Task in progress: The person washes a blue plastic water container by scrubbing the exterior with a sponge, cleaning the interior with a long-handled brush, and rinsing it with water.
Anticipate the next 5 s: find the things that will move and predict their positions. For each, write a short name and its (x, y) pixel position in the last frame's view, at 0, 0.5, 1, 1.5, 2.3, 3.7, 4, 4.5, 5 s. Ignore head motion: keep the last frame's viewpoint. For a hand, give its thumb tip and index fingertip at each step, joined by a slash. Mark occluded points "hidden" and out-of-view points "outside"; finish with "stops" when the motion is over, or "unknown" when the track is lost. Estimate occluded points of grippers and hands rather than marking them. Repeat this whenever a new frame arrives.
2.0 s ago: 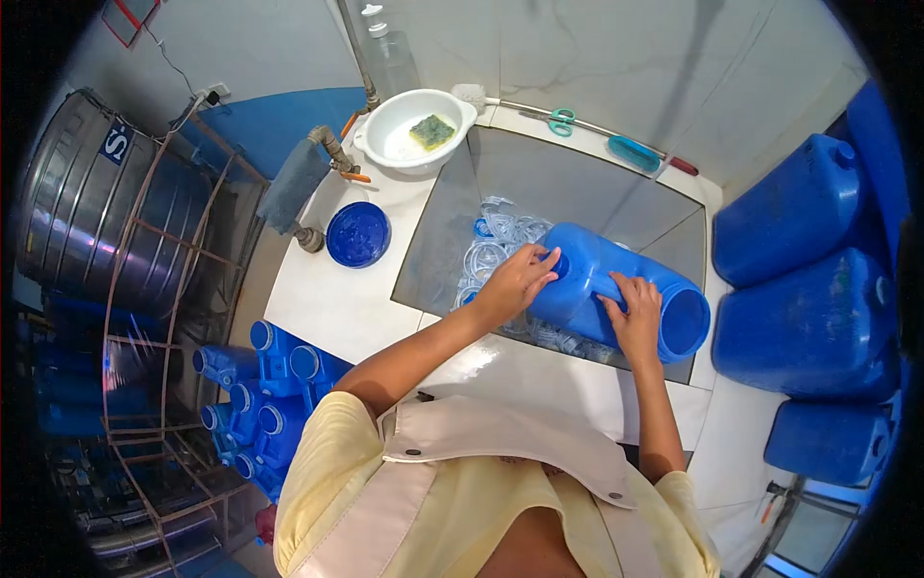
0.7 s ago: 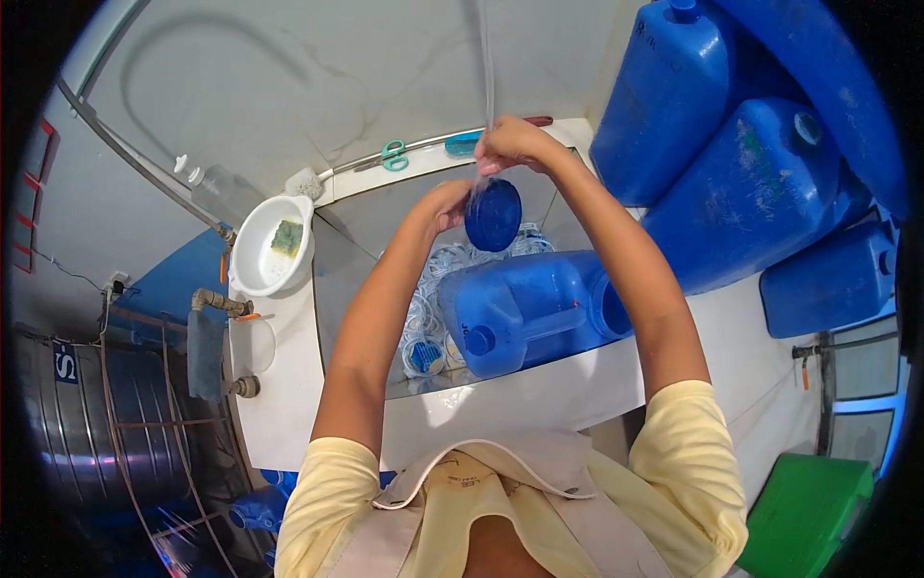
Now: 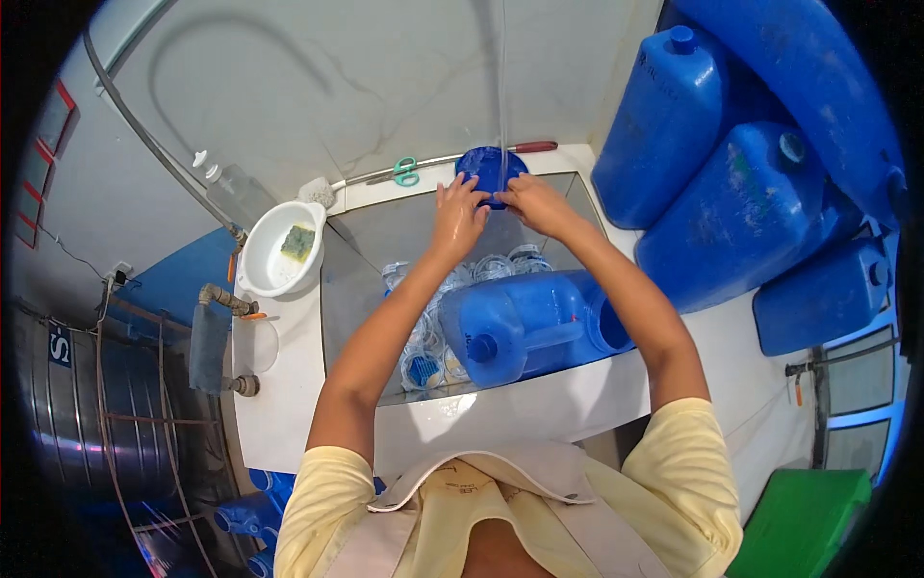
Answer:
blue plastic water container: (531, 324) (525, 326) (462, 320) (462, 331) (492, 309) (483, 275) (511, 275) (474, 310) (301, 384)
round blue container lid: (491, 175) (508, 180) (498, 183) (494, 223) (551, 279) (492, 188) (492, 188) (512, 265) (216, 344)
left hand: (486, 204)/(481, 191) (539, 356)/(530, 334) (431, 340)/(420, 330) (434, 340)/(422, 335) (486, 307)/(475, 298) (464, 237)/(446, 226) (500, 245)/(489, 224) (455, 304)/(442, 299) (249, 441)/(235, 427)
right hand: (511, 208)/(500, 198) (515, 222)/(495, 209) (509, 220)/(488, 208) (485, 204)/(490, 193) (535, 300)/(522, 256) (491, 159)/(484, 165) (499, 177)/(491, 172) (533, 230)/(525, 218) (537, 206)/(521, 193)

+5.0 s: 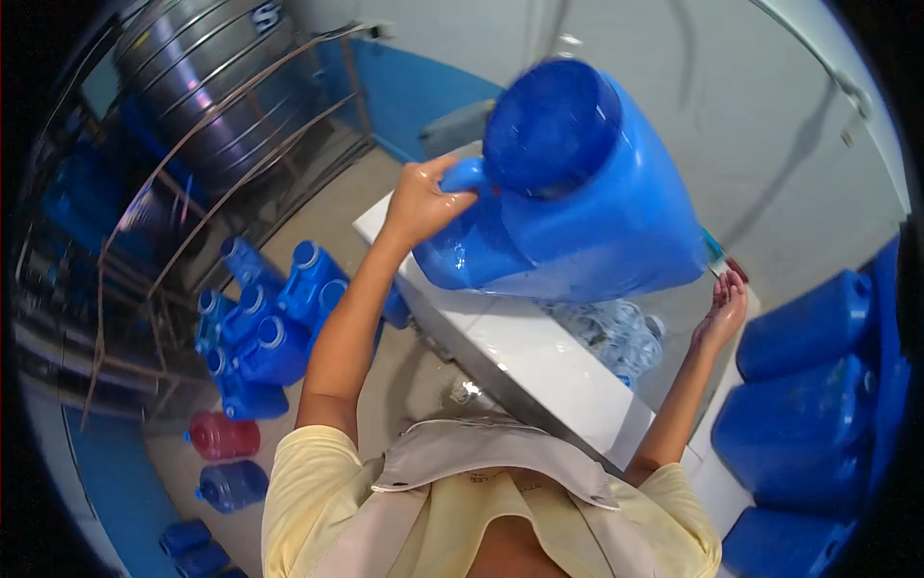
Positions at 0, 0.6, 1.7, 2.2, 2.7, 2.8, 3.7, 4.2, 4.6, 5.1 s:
blue plastic water container: (570, 210) (181, 283) (232, 452) (227, 436) (205, 398) (203, 399) hidden hidden hidden hidden
round blue container lid: (550, 127) (143, 257) (221, 432) (215, 416) (191, 386) (190, 384) hidden hidden hidden hidden
blue plastic water container: (248, 390) (248, 390) (248, 390) (248, 390) (248, 390) (248, 390) (191, 366) (429, 162) (646, 286) (656, 353)
round blue container lid: (217, 361) (217, 361) (217, 361) (217, 361) (217, 361) (217, 361) (162, 319) outside (717, 285) (699, 390)
clear plastic lid seal: hidden hidden (222, 358) (222, 358) (222, 358) (222, 358) (166, 320) (313, 0) (712, 288) (697, 387)
small clear plastic spout seal: hidden hidden (236, 409) (236, 409) (236, 409) (236, 409) hidden hidden hidden (612, 318)
left hand: (470, 195)/(469, 178) (151, 325)/(149, 315) (234, 461)/(230, 463) (230, 441)/(227, 445) (207, 399)/(202, 404) (218, 383)/(214, 385) (166, 372)/(166, 364) (281, 134)/(287, 129) (658, 275)/(652, 249) (664, 378)/(669, 358)
right hand: (735, 284)/(731, 270) (409, 209)/(403, 206) (271, 368)/(275, 373) (272, 393)/(276, 397) (273, 375)/(278, 380) (274, 379)/(278, 382) (350, 352)/(349, 352) (589, 355)/(583, 343) (701, 404)/(699, 392) (716, 269)/(709, 268)

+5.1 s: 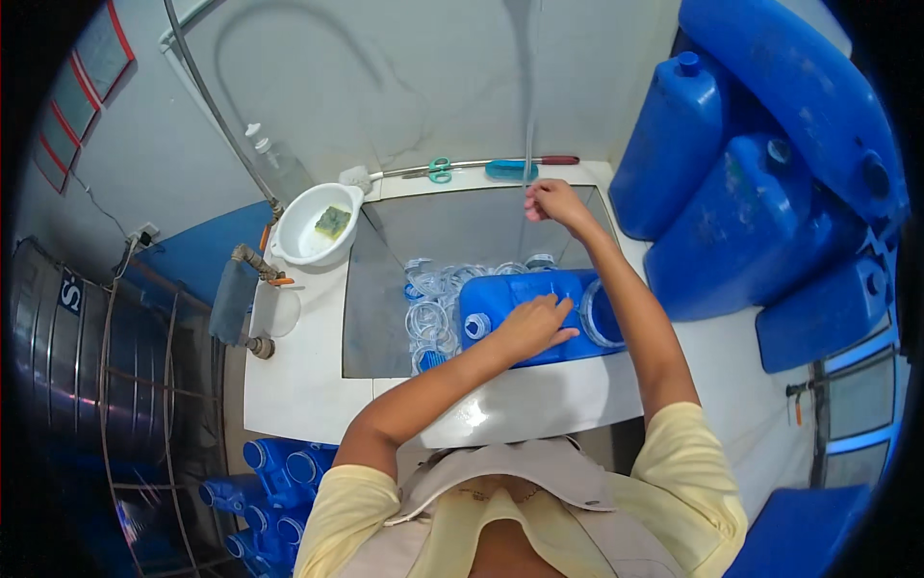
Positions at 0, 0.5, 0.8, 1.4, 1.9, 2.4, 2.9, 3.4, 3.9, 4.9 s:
blue plastic water container: (541, 315) (540, 315) (543, 315) (554, 318) (555, 323) (554, 323) (494, 328) (435, 334) (432, 335) (442, 336)
round blue container lid: (606, 314) (623, 299) (627, 292) (626, 313) (626, 313) (623, 313) (546, 317) (454, 326) (455, 330) (461, 330)
teal-handled scissors: (435, 172) (423, 174) (436, 184) (516, 231) (536, 262) (618, 262) (566, 271) (484, 314) (422, 286) (429, 269)
clear plastic lid seal: (601, 315) (617, 293) (618, 300) (619, 316) (619, 316) (619, 315) (545, 320) (453, 329) (457, 332) (462, 332)
small clear plastic spout seal: (476, 325) (492, 330) (501, 332) (497, 323) (442, 298) hidden hidden hidden hidden hidden
left hand: (565, 332)/(554, 311) (514, 335)/(502, 328) (502, 326)/(487, 327) (512, 329)/(490, 319) (445, 301)/(430, 297) (509, 344)/(501, 320) (421, 319)/(415, 313) (440, 302)/(441, 288) (447, 349)/(431, 340) (471, 332)/(439, 297)
right hand: (530, 193)/(524, 196) (441, 175)/(438, 172) (450, 189)/(450, 186) (525, 244)/(532, 242) (532, 269)/(536, 268) (608, 268)/(623, 266) (548, 271)/(558, 272) (470, 310)/(479, 293) (413, 287)/(424, 290) (424, 270)/(428, 279)

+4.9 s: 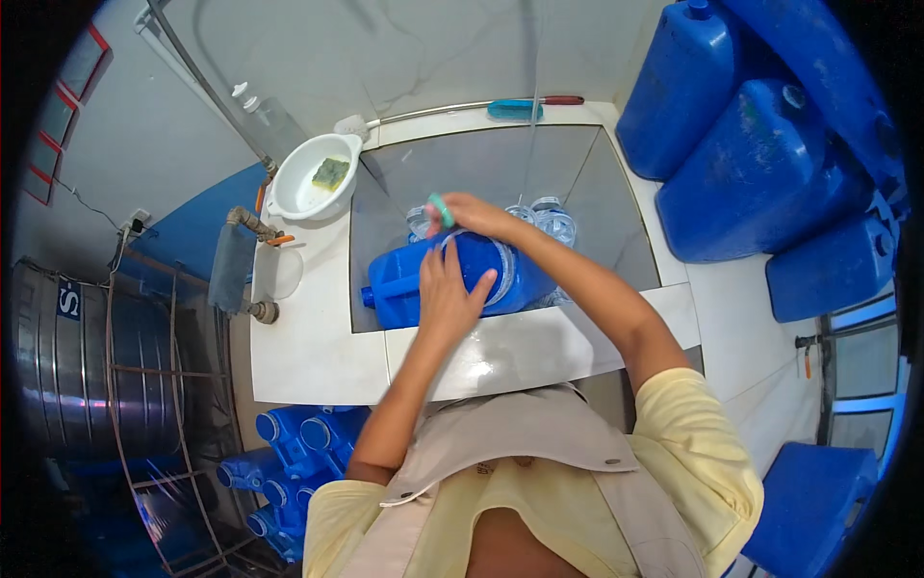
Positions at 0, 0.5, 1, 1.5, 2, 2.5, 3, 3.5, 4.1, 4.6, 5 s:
round blue container lid: (478, 269) (474, 266) (468, 266) (475, 268) (405, 222) (424, 227) (395, 192) (403, 194) (406, 206) (410, 216) (389, 192)
teal-handled scissors: (439, 208) (476, 232) (478, 199) (437, 218) (464, 171) (440, 195) (416, 189) (425, 183) (417, 183) (400, 162) (413, 112)
clear plastic lid seal: (479, 270) (474, 266) (470, 269) (478, 271) (399, 219) (419, 219) (389, 184) (398, 186) (400, 194) (397, 200) (383, 181)
left hand: (485, 273)/(449, 238) (466, 255)/(439, 253) (465, 250)/(446, 230) (455, 274)/(440, 262) (392, 219)/(380, 207) (416, 204)/(409, 193) (394, 182)/(386, 169) (401, 187)/(395, 176) (415, 200)/(408, 186) (407, 200)/(404, 186) (385, 215)/(376, 197)
right hand: (433, 209)/(437, 220) (465, 236)/(473, 226) (462, 211)/(467, 205) (427, 229)/(435, 227) (451, 190)/(466, 196) (460, 190)/(452, 239) (444, 189)/(438, 240) (449, 185)/(443, 236) (428, 184)/(433, 219) (424, 187)/(418, 164) (434, 136)/(435, 120)

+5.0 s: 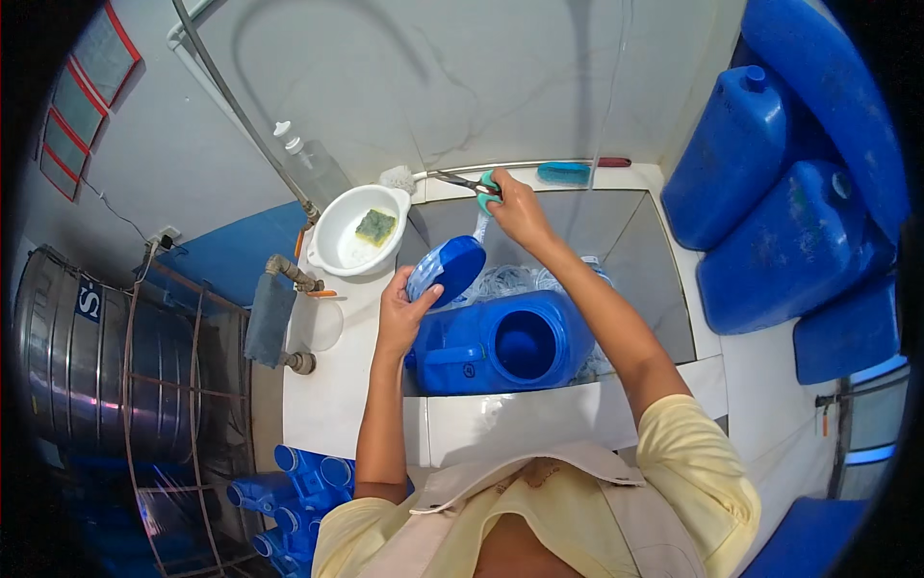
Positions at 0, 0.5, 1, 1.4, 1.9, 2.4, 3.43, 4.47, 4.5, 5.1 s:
round blue container lid: (449, 272) (397, 289) (401, 262) (439, 300) (441, 270) (454, 255) (362, 329) (347, 351) stops
teal-handled scissors: (478, 186) (530, 167) (490, 178) stops
yellow and green sponge: (375, 227) (375, 227) (375, 227) (362, 226) (438, 237) (424, 266) (355, 229) (389, 231) stops
clear soap bottle: (315, 176) (315, 176) (315, 176) (315, 176) (315, 176) (315, 176) (315, 176) (330, 154) (331, 148) (309, 222)
white soap pump: (287, 136) (287, 136) (287, 136) (287, 136) (287, 136) (287, 136) (287, 136) (323, 108) (323, 101) (303, 102)
clear plastic lid seal: (445, 262) (507, 189) hidden hidden hidden hidden hidden hidden hidden hidden
left hand: (440, 288)/(429, 266) (365, 280)/(363, 268) (363, 256)/(380, 245) (410, 289)/(428, 282) (408, 260)/(430, 248) (411, 250)/(441, 237) (381, 340)/(373, 323) (348, 149)/(300, 152) (353, 146)/(304, 145) (288, 172)/(332, 166)
right hand: (491, 203)/(493, 185) (538, 175)/(543, 166) (500, 184)/(498, 182) (373, 231)/(367, 222) (434, 229)/(430, 219) (447, 257)/(438, 238) (352, 228)/(362, 221) (348, 159)/(365, 145) (336, 146)/(357, 127) (319, 112)/(306, 103)

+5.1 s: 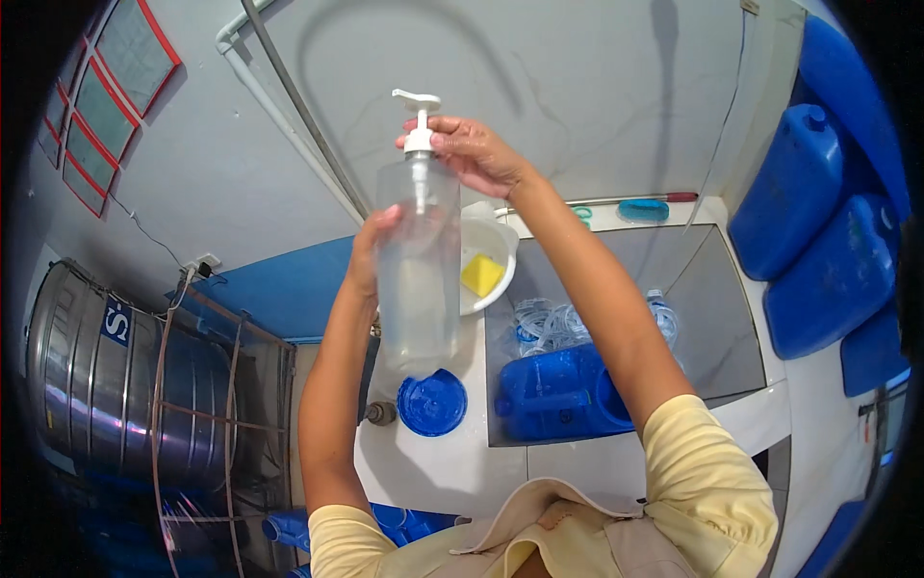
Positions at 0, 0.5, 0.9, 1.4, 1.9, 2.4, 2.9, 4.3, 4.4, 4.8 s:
yellow and green sponge: (482, 275) (482, 275) (482, 275) (482, 275) (482, 275) (482, 275) (482, 275) (640, 277) (668, 278) (666, 269)
white plastic basin: (468, 263) (468, 263) (468, 263) (468, 263) (468, 263) (468, 263) (468, 263) (642, 269) (665, 271) (703, 266)
clear soap bottle: (419, 267) (428, 350) (430, 351) (424, 350) (422, 326) (431, 211) (409, 192) (426, 218) stops
white soap pump: (419, 124) (419, 155) (425, 181) (433, 195) (412, 211) (435, 111) (416, 146) (394, 165) stops
left hand: (393, 206)/(432, 202) (371, 302)/(457, 286) (399, 307)/(434, 303) (396, 302)/(426, 306) (397, 283)/(415, 281) (449, 188)/(395, 161) (435, 198)/(383, 176) (614, 313)/(622, 309) (638, 309)/(644, 308) (673, 307)/(678, 306)
right hand: (432, 138)/(407, 127) (431, 165)/(402, 151) (410, 185)/(409, 182) (417, 198)/(421, 202) (406, 215)/(405, 221) (419, 123)/(418, 119) (409, 165)/(421, 153) (667, 195)/(660, 199) (654, 217)/(647, 222) (666, 283)/(654, 265)

